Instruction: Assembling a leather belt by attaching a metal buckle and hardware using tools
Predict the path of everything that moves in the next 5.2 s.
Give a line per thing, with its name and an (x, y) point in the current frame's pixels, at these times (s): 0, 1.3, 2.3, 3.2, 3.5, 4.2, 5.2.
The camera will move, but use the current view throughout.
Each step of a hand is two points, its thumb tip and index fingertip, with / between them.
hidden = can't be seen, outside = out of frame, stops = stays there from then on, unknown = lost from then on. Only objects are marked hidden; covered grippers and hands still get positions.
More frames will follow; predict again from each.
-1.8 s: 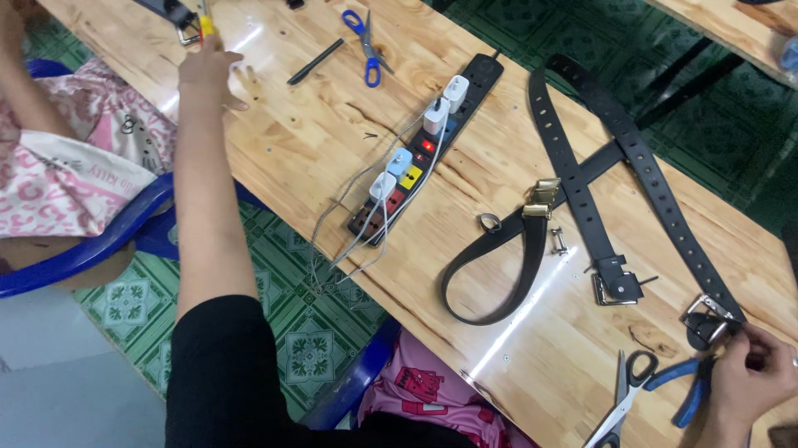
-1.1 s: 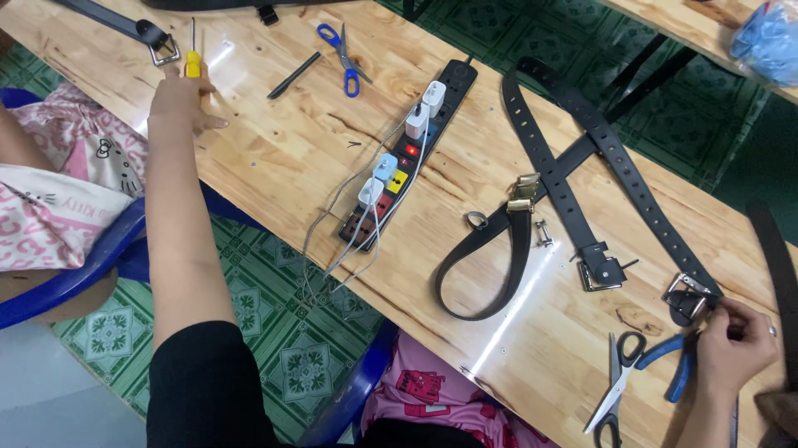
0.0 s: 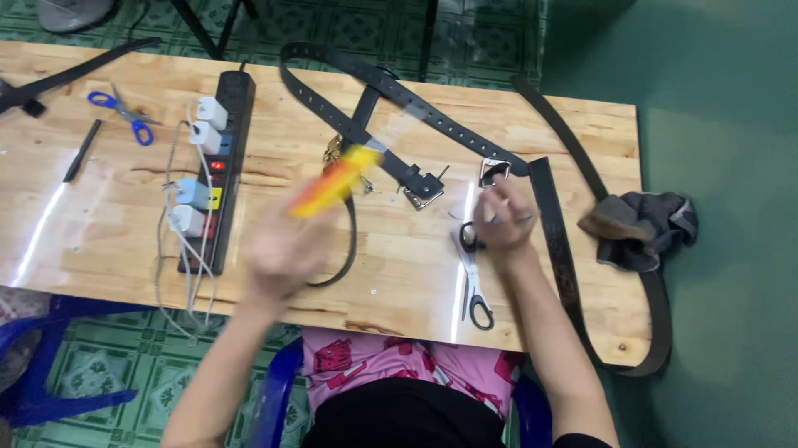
yellow and red screwdriver: (339, 178) (456, 138) (509, 131) (497, 137) (487, 137) (444, 151) (429, 150)
black perforated leather belt with silver buckle: (318, 107) (325, 110) (319, 109) (332, 109) (340, 110) (341, 114) (345, 115)
left hand: (319, 195)/(341, 195) (420, 196)/(421, 180) (422, 163)/(417, 161) (425, 222)/(431, 172) (436, 216)/(434, 166) (410, 199)/(404, 181) (410, 200)/(402, 181)
right hand: (490, 193)/(481, 195) (432, 161)/(445, 149) (480, 140)/(490, 134) (464, 148)/(473, 141) (455, 152)/(465, 143) (417, 175)/(429, 160) (407, 175)/(411, 174)

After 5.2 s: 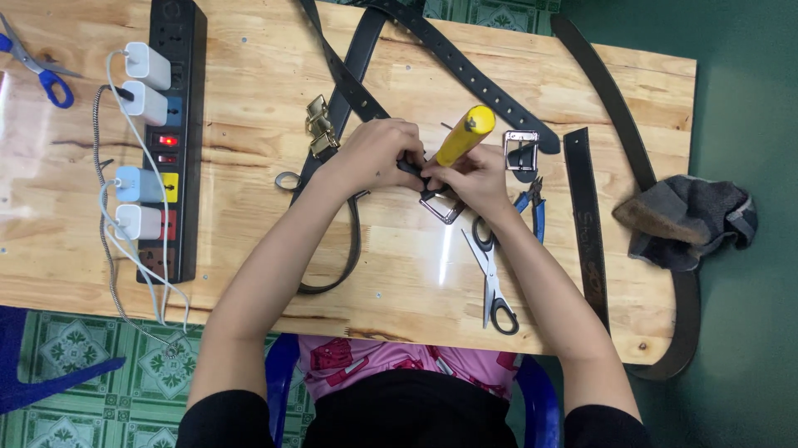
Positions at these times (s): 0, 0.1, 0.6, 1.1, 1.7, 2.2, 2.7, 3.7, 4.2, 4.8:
yellow and red screwdriver: (459, 141) (455, 145) (451, 128) (441, 150) (467, 158) (465, 156) (496, 192) (485, 205) (482, 199) (495, 178)
black perforated leather belt with silver buckle: (334, 65) (332, 64) (336, 64) (332, 65) (337, 74) (314, 73) (282, 67) (282, 67) (277, 68) (269, 58)
left hand: (425, 192)/(414, 168) (423, 188)/(413, 165) (425, 189)/(414, 163) (426, 183)/(423, 166) (411, 185)/(422, 167) (419, 182)/(427, 154) (427, 133)/(429, 110) (432, 123)/(441, 120) (432, 124)/(442, 124) (434, 129)/(431, 131)
right hand: (424, 166)/(430, 165) (421, 167)/(430, 168) (419, 168)/(423, 160) (427, 167)/(432, 170) (425, 171)/(424, 175) (434, 167)/(435, 170) (448, 153)/(452, 155) (447, 157)/(450, 157) (447, 157)/(451, 155) (450, 160)/(469, 138)

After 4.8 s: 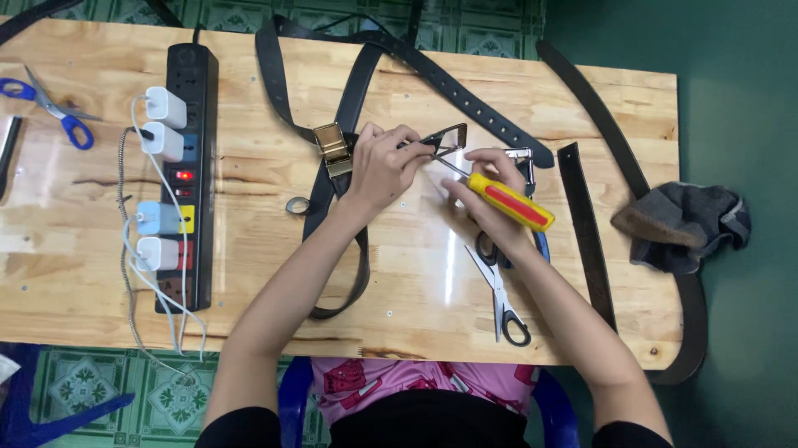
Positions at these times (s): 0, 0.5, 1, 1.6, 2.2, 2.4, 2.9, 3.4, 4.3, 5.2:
yellow and red screwdriver: (494, 194) (477, 203) (468, 209) stops
left hand: (433, 152)/(430, 154) (425, 147)/(425, 149) (420, 143)/(426, 145) (422, 147)/(428, 147) (423, 152)/(428, 145) (421, 152)/(428, 146) (422, 150)/(429, 143) (418, 150)/(434, 137) (415, 141)/(427, 127) (420, 141)/(435, 140)
right hand: (450, 179)/(467, 159) (511, 205)/(476, 185) (489, 217)/(484, 200) (476, 230)/(508, 190) (470, 231)/(512, 189) (481, 226)/(507, 192) (472, 230)/(517, 184) (486, 222)/(490, 198) (482, 220)/(507, 187) (473, 220)/(480, 200)

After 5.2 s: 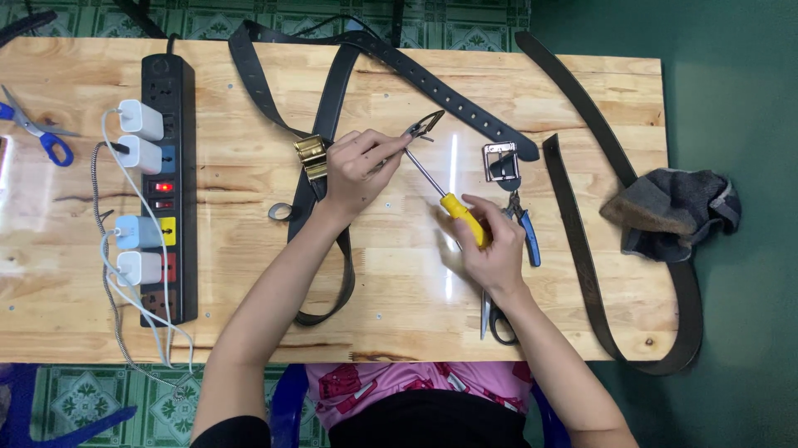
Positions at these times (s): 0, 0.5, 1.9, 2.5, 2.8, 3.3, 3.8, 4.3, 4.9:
yellow and red screwdriver: (454, 207) (465, 205) (459, 204) (460, 205) (458, 205) (459, 203) (482, 203) (506, 187) (505, 187)
left hand: (397, 141)/(410, 139) (394, 139)/(406, 139) (396, 137)/(402, 139) (398, 142)/(405, 146) (401, 143)/(405, 146) (397, 142)/(403, 143) (400, 143)/(399, 148) (415, 160)/(404, 160) (419, 173)/(406, 171)
right hand: (455, 218)/(462, 198) (485, 212)/(478, 208) (457, 220)/(488, 189) (474, 219)/(473, 202) (460, 221)/(469, 199) (458, 223)/(497, 182) (490, 218)/(500, 207) (518, 201)/(523, 190) (517, 201)/(522, 188)

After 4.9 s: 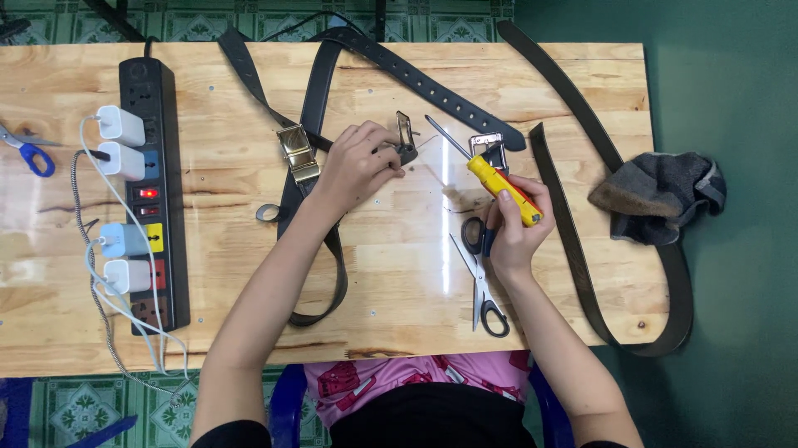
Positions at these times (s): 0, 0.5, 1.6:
yellow and red screwdriver: (490, 178) (484, 187) outside
black perforated leather belt with silver buckle: (253, 87) (252, 87) (246, 113)
left hand: (405, 168)/(392, 167) (416, 166)/(400, 136) outside
right hand: (502, 191)/(507, 178) (509, 193)/(504, 182) (464, 231)/(452, 207)

